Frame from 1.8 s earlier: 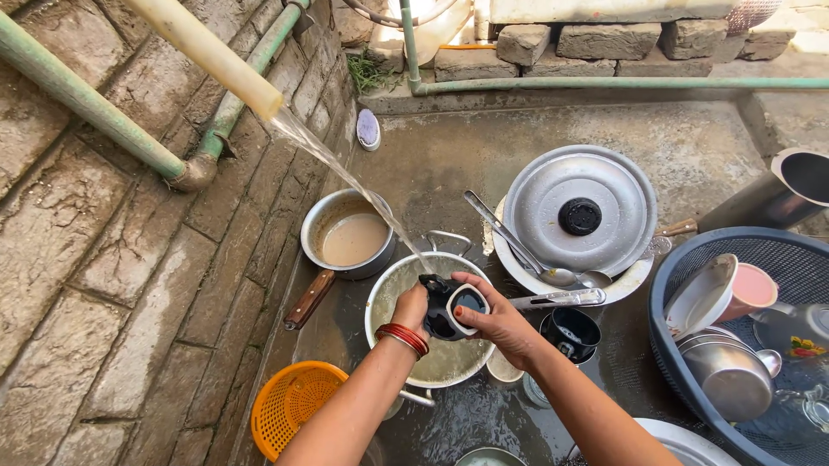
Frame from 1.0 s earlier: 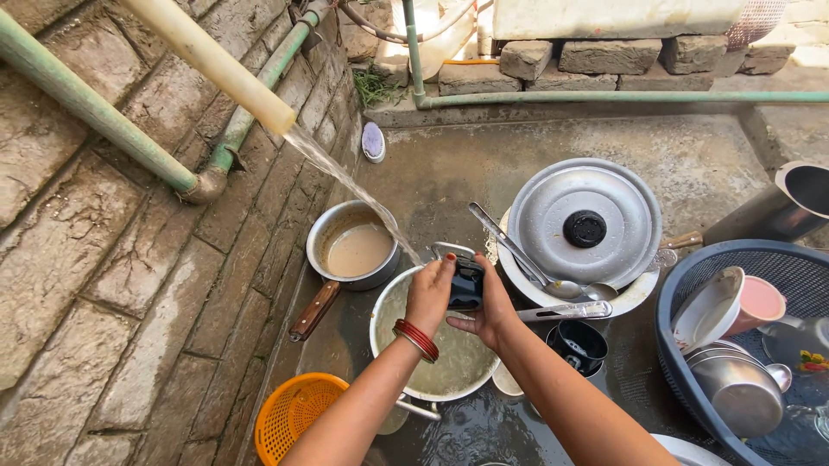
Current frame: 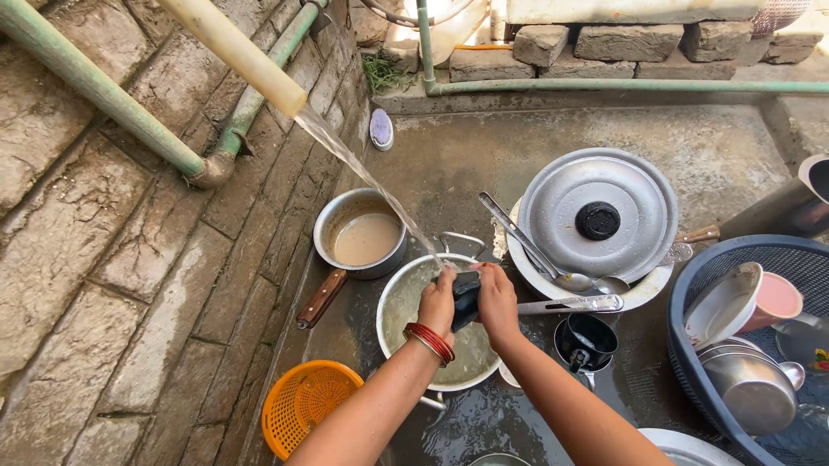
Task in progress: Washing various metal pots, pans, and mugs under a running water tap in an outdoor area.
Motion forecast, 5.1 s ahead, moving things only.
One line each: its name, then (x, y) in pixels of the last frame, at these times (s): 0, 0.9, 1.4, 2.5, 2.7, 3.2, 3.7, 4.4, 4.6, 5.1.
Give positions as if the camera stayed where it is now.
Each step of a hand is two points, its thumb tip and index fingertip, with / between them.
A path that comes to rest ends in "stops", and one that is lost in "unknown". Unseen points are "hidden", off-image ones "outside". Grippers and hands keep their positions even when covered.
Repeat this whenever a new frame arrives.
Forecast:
black ceramic mug: (465, 296) (476, 299) (471, 298) (464, 304) (465, 290) (466, 270) (441, 280) (537, 289) (583, 306) (718, 348)
left hand: (444, 269)/(458, 280) (453, 271)/(469, 278) (442, 270)/(463, 278) (444, 324)/(455, 316) (469, 321)/(468, 312) (459, 307)/(470, 288) (427, 309)/(426, 289) (489, 309)/(495, 296) (521, 322)/(528, 309) (667, 388)/(654, 347)
right hand: (483, 269)/(471, 269) (470, 280)/(476, 274) (459, 306)/(472, 272) (480, 270)/(460, 286) (486, 263)/(468, 274) (495, 257)/(456, 265) (442, 276)/(451, 262) (523, 315)/(550, 263) (564, 334)/(588, 278) (703, 374)/(731, 318)

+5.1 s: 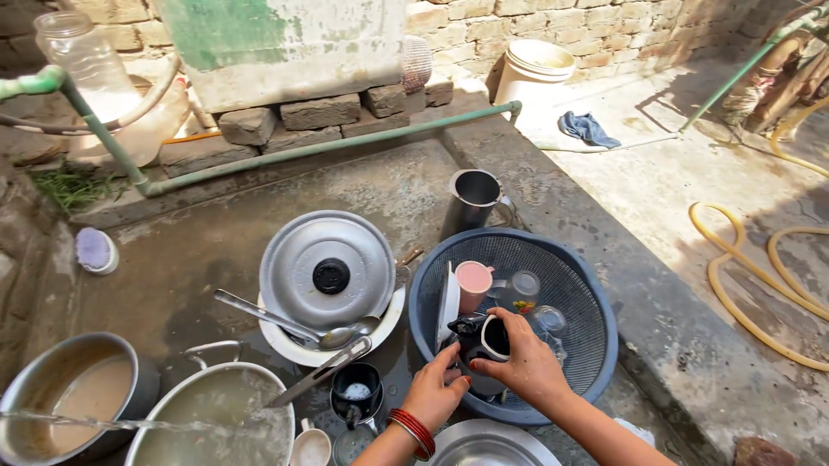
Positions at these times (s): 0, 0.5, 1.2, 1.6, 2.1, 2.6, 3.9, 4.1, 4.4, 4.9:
black ceramic mug: (482, 339) (592, 289) (682, 230) (712, 211) (727, 203) (236, 438) stops
black ceramic mug: (356, 391) (356, 391) (356, 391) (356, 391) (356, 391) (424, 323) (301, 339) (296, 344) (295, 352) (273, 347)
left hand: (465, 382)/(457, 344) (476, 376)/(483, 359) (526, 360)/(535, 351) (551, 358)/(564, 352) (558, 357)/(572, 354) (419, 361)/(436, 350) (317, 359)/(320, 347) (316, 359)/(322, 344) (311, 355)/(310, 345) (297, 333)/(297, 329)
right hand: (475, 366)/(493, 307) (532, 334)/(551, 288) (575, 295)/(604, 266) (595, 296)/(617, 266) (605, 305)/(628, 269) (579, 316)/(593, 281) (309, 303)/(307, 294) (307, 310)/(299, 303) (288, 328)/(285, 324) (265, 312)/(256, 315)

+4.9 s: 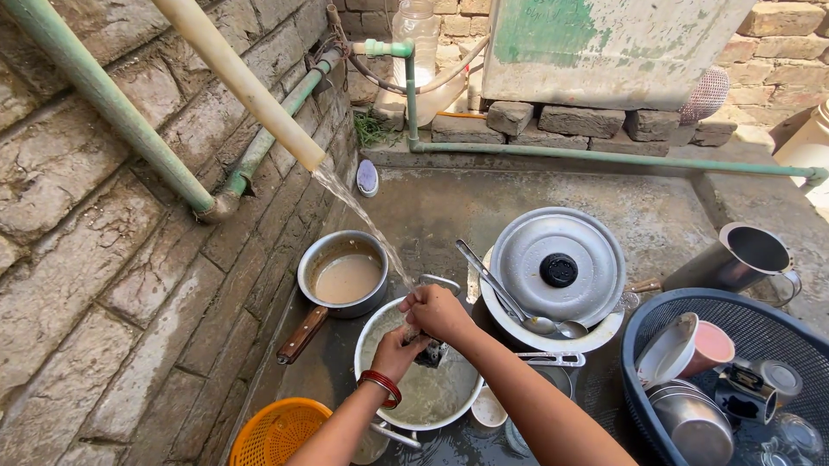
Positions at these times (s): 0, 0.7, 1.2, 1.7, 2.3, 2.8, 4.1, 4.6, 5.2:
black ceramic mug: (425, 344) (412, 331) (428, 324) (455, 306) (458, 311) (452, 312) (452, 333) (450, 325) (445, 328)
left hand: (428, 338)/(426, 334) (391, 312)/(400, 321) (421, 305)/(423, 304) (448, 339)/(464, 324) (436, 323)/(445, 314) (452, 307)/(445, 320) (429, 295)/(450, 318) (431, 293)/(454, 311) (420, 306)/(431, 318)
right hand: (418, 310)/(408, 312) (416, 301)/(404, 303) (421, 303)/(413, 298) (478, 281)/(447, 304) (476, 283)/(461, 302) (463, 292)/(449, 316) (463, 295)/(457, 312) (470, 301)/(453, 305) (448, 305)/(435, 303)

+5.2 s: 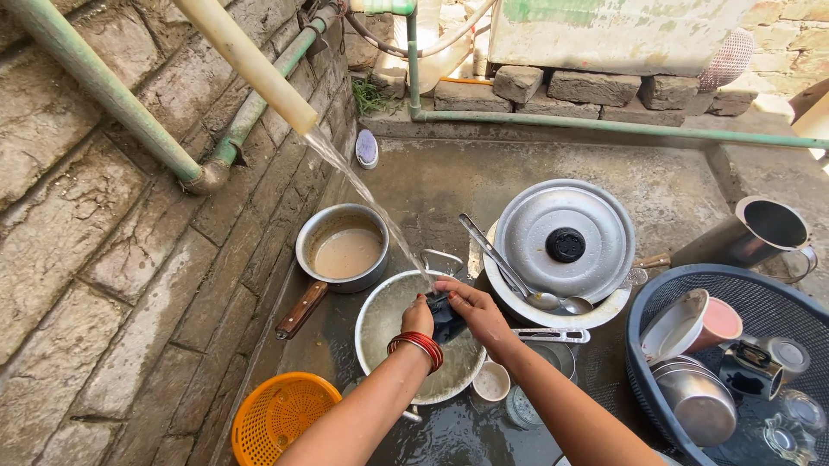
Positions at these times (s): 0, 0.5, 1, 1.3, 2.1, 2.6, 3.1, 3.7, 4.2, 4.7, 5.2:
black ceramic mug: (446, 317) (454, 317) (456, 304) (453, 308) (452, 307) (443, 309) (438, 298) (449, 297) (446, 288) (439, 275) (434, 278)
left hand: (420, 291)/(432, 303) (431, 291)/(441, 302) (432, 286)/(448, 292) (428, 282)/(442, 288) (427, 285)/(444, 289) (419, 283)/(431, 283) (409, 280)/(424, 280) (457, 328)/(446, 321) (461, 289)/(450, 307) (461, 298)/(449, 299) (460, 302)/(444, 305)
right hand: (450, 292)/(436, 290) (463, 284)/(452, 290) (442, 288)/(462, 280) (465, 280)/(449, 281) (451, 292)/(461, 281) (457, 312)/(444, 280) (463, 283)/(445, 271) (465, 268)/(447, 289) (464, 258)/(456, 271) (471, 261)/(450, 278) (457, 261)/(441, 270)

